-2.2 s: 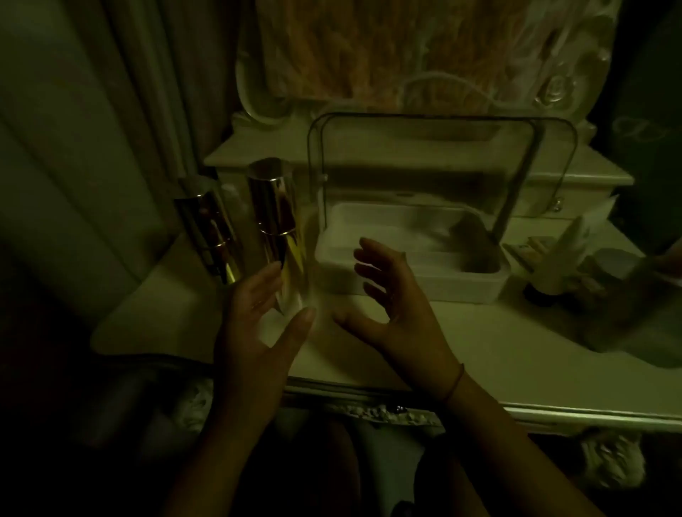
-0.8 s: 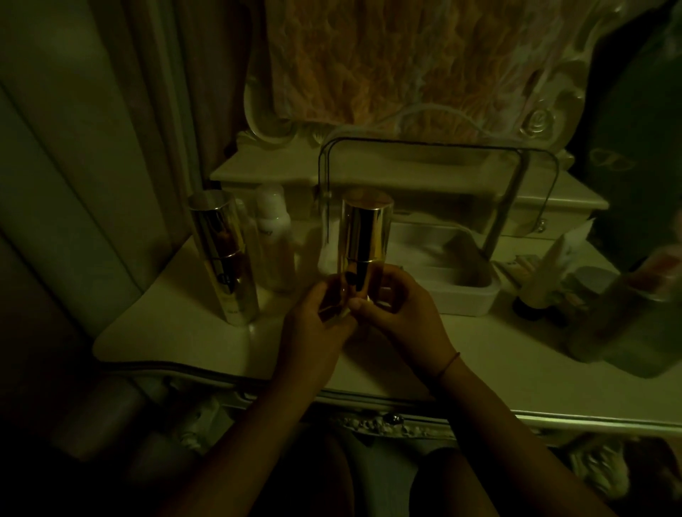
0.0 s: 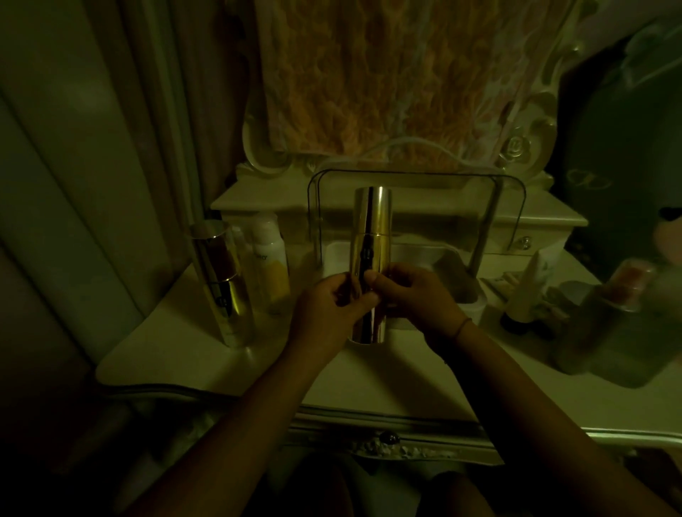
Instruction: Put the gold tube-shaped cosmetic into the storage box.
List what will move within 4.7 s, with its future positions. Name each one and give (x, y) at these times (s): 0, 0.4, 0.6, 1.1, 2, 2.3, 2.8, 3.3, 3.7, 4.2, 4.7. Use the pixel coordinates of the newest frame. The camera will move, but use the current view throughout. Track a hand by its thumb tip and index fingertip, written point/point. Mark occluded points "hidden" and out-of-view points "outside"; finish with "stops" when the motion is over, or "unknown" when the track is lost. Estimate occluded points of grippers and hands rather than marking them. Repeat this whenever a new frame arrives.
tall gold cosmetic bottle: (370, 264) (376, 240) (376, 240) (374, 228) (367, 228) (362, 233) (368, 235) (370, 225) (370, 219) (362, 220) (353, 219)
left hand: (376, 290)/(373, 273) (382, 262)/(380, 253) (383, 259)/(381, 254) (382, 240)/(382, 238) (375, 242)/(370, 235) (369, 247)/(362, 237) (372, 252)/(362, 236) (381, 246)/(376, 234) (379, 239)/(373, 230) (363, 237)/(360, 220) (359, 267)/(357, 253)
right hand: (368, 272)/(365, 279) (375, 245)/(368, 254) (374, 243)/(366, 254) (373, 227)/(368, 244) (368, 230)/(361, 241) (364, 234)/(356, 244) (368, 238)/(364, 247) (373, 233)/(371, 230) (378, 236)/(373, 216) (363, 235)/(363, 217) (350, 246)/(354, 229)

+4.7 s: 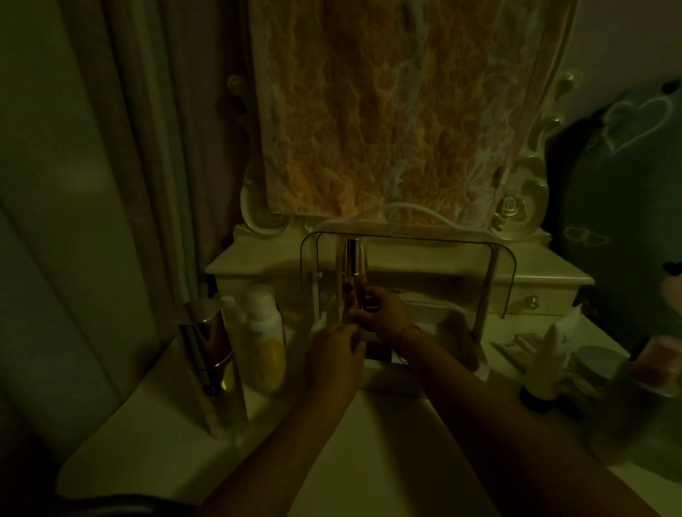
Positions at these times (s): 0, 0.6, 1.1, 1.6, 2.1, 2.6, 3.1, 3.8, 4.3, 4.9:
wide gold cosmetic bottle: (212, 368) (212, 368) (212, 368) (212, 368) (221, 368) (315, 346) (384, 301) (380, 295) (373, 291) (374, 289)
left hand: (361, 336)/(358, 320) (378, 357)/(376, 357) (383, 371)/(374, 351) (231, 393)/(184, 374) (226, 399)/(214, 369) (317, 383)/(309, 351) (393, 324)/(383, 299) (378, 324)/(370, 297) (378, 334)/(374, 305) (294, 386)/(292, 368)
right hand: (350, 311)/(354, 292) (347, 317)/(346, 295) (345, 320)/(347, 305) (262, 381)/(273, 356) (219, 411)/(226, 363) (309, 390)/(315, 341) (386, 330)/(387, 297) (377, 324)/(378, 296) (369, 318)/(375, 289) (321, 340)/(332, 324)

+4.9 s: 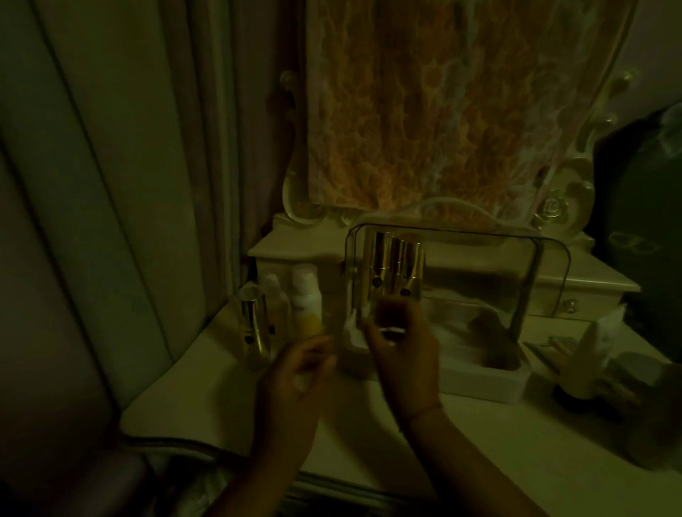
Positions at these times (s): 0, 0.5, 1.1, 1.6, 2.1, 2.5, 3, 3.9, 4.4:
small gold cosmetic bottle: (255, 327) (256, 331) (254, 351) (314, 353) (384, 291) (388, 295) (394, 296) (393, 304) (393, 305)
left hand: (333, 357)/(334, 338) (244, 341)/(247, 316) (246, 374)/(248, 351) (311, 379)/(308, 354) (382, 308)/(384, 288) (387, 304)/(384, 289) (395, 305)/(390, 297) (391, 309)/(383, 309) (391, 317)/(384, 302)
right hand: (361, 317)/(372, 302) (250, 359)/(249, 326) (251, 371)/(252, 342) (312, 382)/(313, 343) (382, 314)/(380, 286) (389, 310)/(386, 293) (393, 311)/(397, 302) (397, 317)/(396, 317) (396, 319)/(402, 308)

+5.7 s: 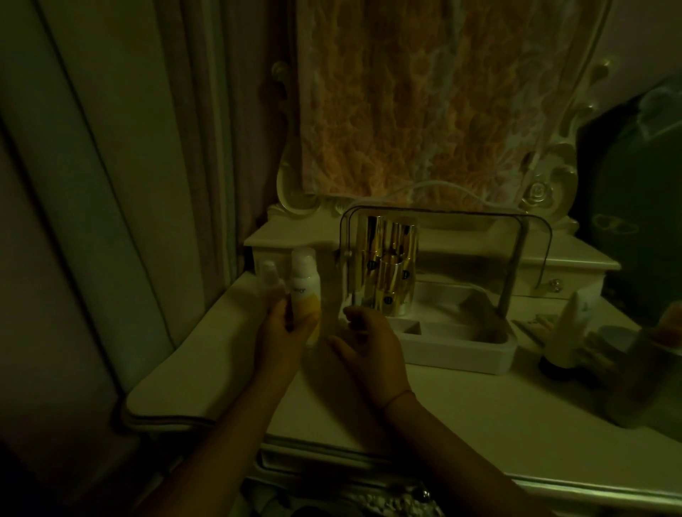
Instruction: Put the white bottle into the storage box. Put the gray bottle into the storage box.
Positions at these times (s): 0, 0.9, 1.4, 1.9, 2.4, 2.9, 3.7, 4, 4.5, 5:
white and yellow bottle: (306, 298) (410, 291) (438, 272) (428, 273) stops
gray bottle with pink cap: (645, 370) (645, 370) (645, 370) (645, 370) (645, 370) (645, 370) (639, 359) (598, 363) (483, 340) (472, 343)
left hand: (317, 315)/(300, 296) (410, 321)/(404, 286) (441, 293)/(424, 266) (435, 302)/(429, 276) (437, 302)/(426, 274) (459, 331)/(450, 296) (630, 396)/(621, 354) (588, 402)/(589, 360) (478, 381)/(481, 345) (470, 378)/(452, 333)
right hand: (330, 335)/(345, 305) (406, 317)/(408, 290) (438, 288)/(437, 268) (428, 288)/(433, 268) (424, 286)/(430, 270) (490, 311)/(498, 285) (643, 399)/(662, 372) (596, 402)/(609, 373) (486, 376)/(490, 351) (495, 381)/(502, 354)

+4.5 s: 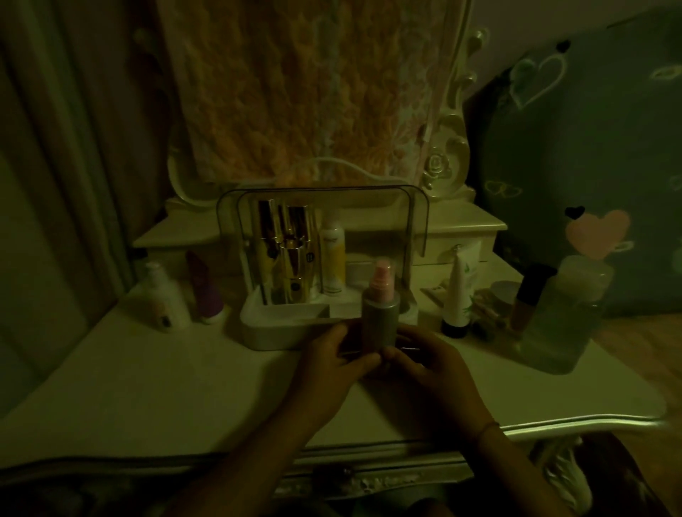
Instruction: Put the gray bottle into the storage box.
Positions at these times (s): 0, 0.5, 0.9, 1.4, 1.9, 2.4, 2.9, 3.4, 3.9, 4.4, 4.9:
gray bottle with pink cap: (379, 314) (369, 319) (368, 321) (368, 321) (368, 321) (368, 321) (368, 321) (368, 321) (360, 296) (359, 239) (348, 257)
transparent bottle: (565, 317) (565, 317) (565, 317) (565, 317) (553, 320) (476, 334) (436, 329) stops
left hand: (379, 354)/(377, 319) (370, 354)/(348, 312) (468, 387)/(452, 351) (567, 351)/(543, 304) (549, 348)/(531, 309) (471, 361)/(458, 321) (431, 372)/(408, 329) (361, 343)/(338, 312) (357, 321)/(351, 291) (359, 258)/(353, 240) (340, 265)/(341, 259)
right hand: (384, 349)/(384, 324) (393, 352)/(399, 325) (497, 338)/(509, 318) (572, 344)/(605, 323) (551, 348)/(572, 313) (475, 369)/(492, 328) (436, 361)/(449, 320) (375, 370)/(392, 333) (353, 329)/(364, 294) (356, 259)/(360, 241) (347, 266)/(355, 255)

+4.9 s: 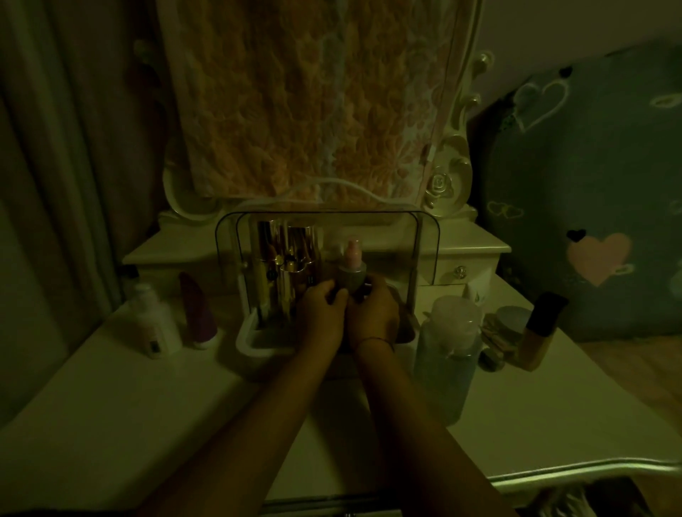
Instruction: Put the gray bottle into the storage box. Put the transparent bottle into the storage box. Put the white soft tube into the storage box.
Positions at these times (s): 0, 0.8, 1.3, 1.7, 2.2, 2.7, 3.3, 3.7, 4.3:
gray bottle with pink cap: (351, 280) (324, 285) stops
transparent bottle: (447, 360) (447, 360) (447, 360) (416, 351) (373, 266) (373, 279) (381, 274) stops
white soft tube with black cap: (476, 290) (476, 290) (476, 290) (476, 290) (476, 290) (476, 290) (476, 290) (476, 290) (473, 316)
left hand: (343, 289)/(343, 281) (331, 301)/(320, 286) (427, 393)/(404, 346) (411, 382)/(394, 334) (369, 281)/(360, 258) (371, 285)/(352, 268) (375, 279)/(365, 271) (383, 289)/(370, 274) (469, 325)/(447, 295)
right hand: (350, 289)/(358, 278) (336, 299)/(344, 286) (441, 405)/(482, 361) (404, 390)/(433, 339) (369, 288)/(378, 267) (381, 289)/(391, 272) (383, 300)/(391, 289) (386, 319)/(389, 292) (474, 331)/(488, 302)

